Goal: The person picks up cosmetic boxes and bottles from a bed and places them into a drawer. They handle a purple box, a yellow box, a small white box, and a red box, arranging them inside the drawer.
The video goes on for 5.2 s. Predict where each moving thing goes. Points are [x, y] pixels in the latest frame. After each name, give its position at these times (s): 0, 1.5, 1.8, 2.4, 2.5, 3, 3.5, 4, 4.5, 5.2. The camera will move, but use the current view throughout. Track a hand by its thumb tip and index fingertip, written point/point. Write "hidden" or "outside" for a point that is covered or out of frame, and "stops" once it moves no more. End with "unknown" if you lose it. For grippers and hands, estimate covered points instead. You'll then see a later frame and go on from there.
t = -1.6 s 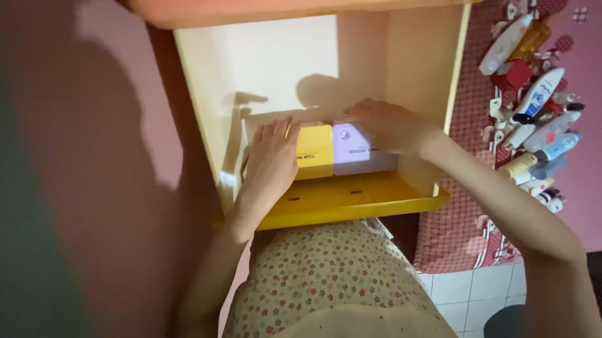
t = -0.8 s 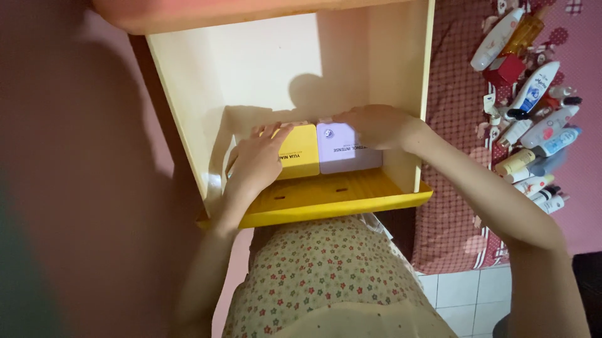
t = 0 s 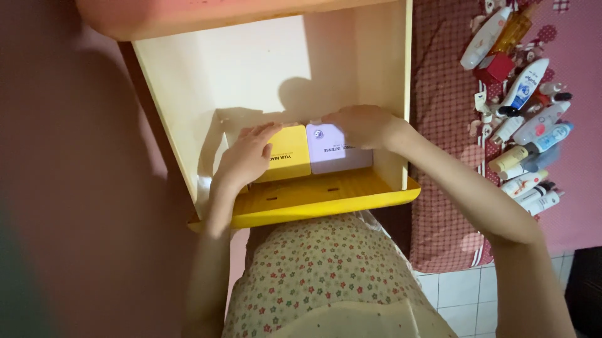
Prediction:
left hand: [266, 148]/[283, 126] [253, 196]/[253, 180] [251, 194]/[253, 177] [282, 171]/[272, 147] [300, 171]/[290, 142] [355, 158]/[355, 125] [459, 150]/[474, 107] [517, 152]/[536, 114] [538, 112]/[547, 81] [509, 51]/[509, 43]
right hand: [348, 129]/[320, 123] [266, 169]/[256, 163] [269, 165]/[253, 159] [308, 157]/[295, 131] [318, 159]/[310, 131] [372, 157]/[365, 128] [502, 150]/[494, 131] [547, 147]/[557, 123] [574, 125]/[581, 107] [535, 69]/[542, 57]

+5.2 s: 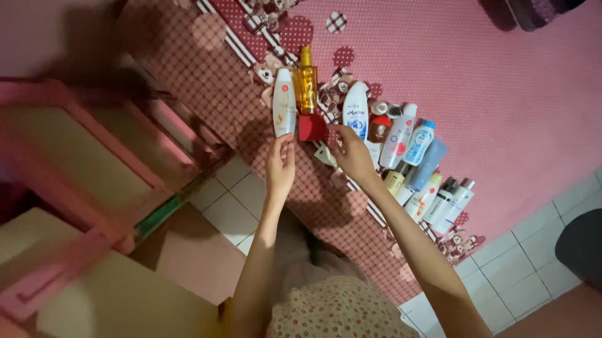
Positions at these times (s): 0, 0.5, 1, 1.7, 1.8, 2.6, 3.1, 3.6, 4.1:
red cosmetic box: [311, 128] [311, 126] [312, 127] [315, 148] [317, 156] [330, 252] [319, 286] [301, 302] [288, 317]
left hand: [293, 147]/[291, 135] [301, 136]/[299, 124] [310, 143]/[299, 126] [317, 159]/[301, 141] [322, 169]/[301, 149] [318, 246]/[321, 227] [314, 304]/[299, 257] [309, 325]/[278, 283] outside/[267, 307]
right hand: [329, 145]/[329, 129] [323, 133]/[320, 117] [320, 131]/[316, 115] [333, 149]/[327, 136] [333, 160]/[330, 144] [345, 266]/[347, 226] [339, 300]/[337, 264] [328, 305]/[314, 268] [307, 314]/[295, 285]

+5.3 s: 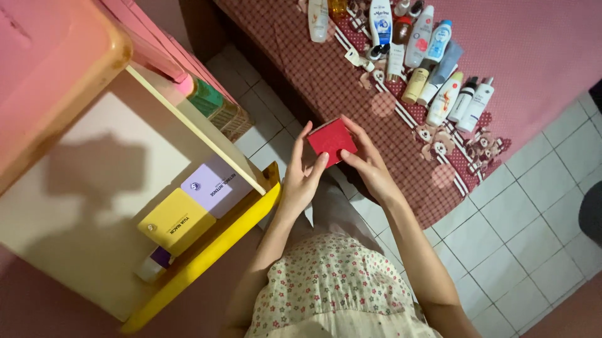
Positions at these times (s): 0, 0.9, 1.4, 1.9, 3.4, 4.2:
red cosmetic box: [332, 142] [339, 177] [300, 189] [229, 197] [130, 242] [120, 219]
left hand: [328, 156]/[309, 123] [332, 190]/[323, 153] [291, 206]/[271, 164] [218, 213]/[192, 179] [141, 259]/[124, 253] [157, 258]/[155, 262]
right hand: [339, 154]/[342, 118] [361, 174]/[353, 156] [325, 176]/[316, 155] [250, 186]/[237, 164] [124, 252]/[131, 222] [104, 220]/[121, 201]

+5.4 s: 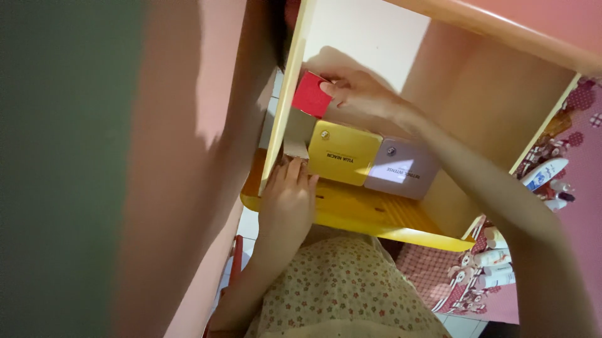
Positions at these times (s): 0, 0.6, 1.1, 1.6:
right hand: [318, 86]/[317, 71] [313, 93]/[308, 79] [299, 121]/[307, 79] [292, 121]/[305, 83]

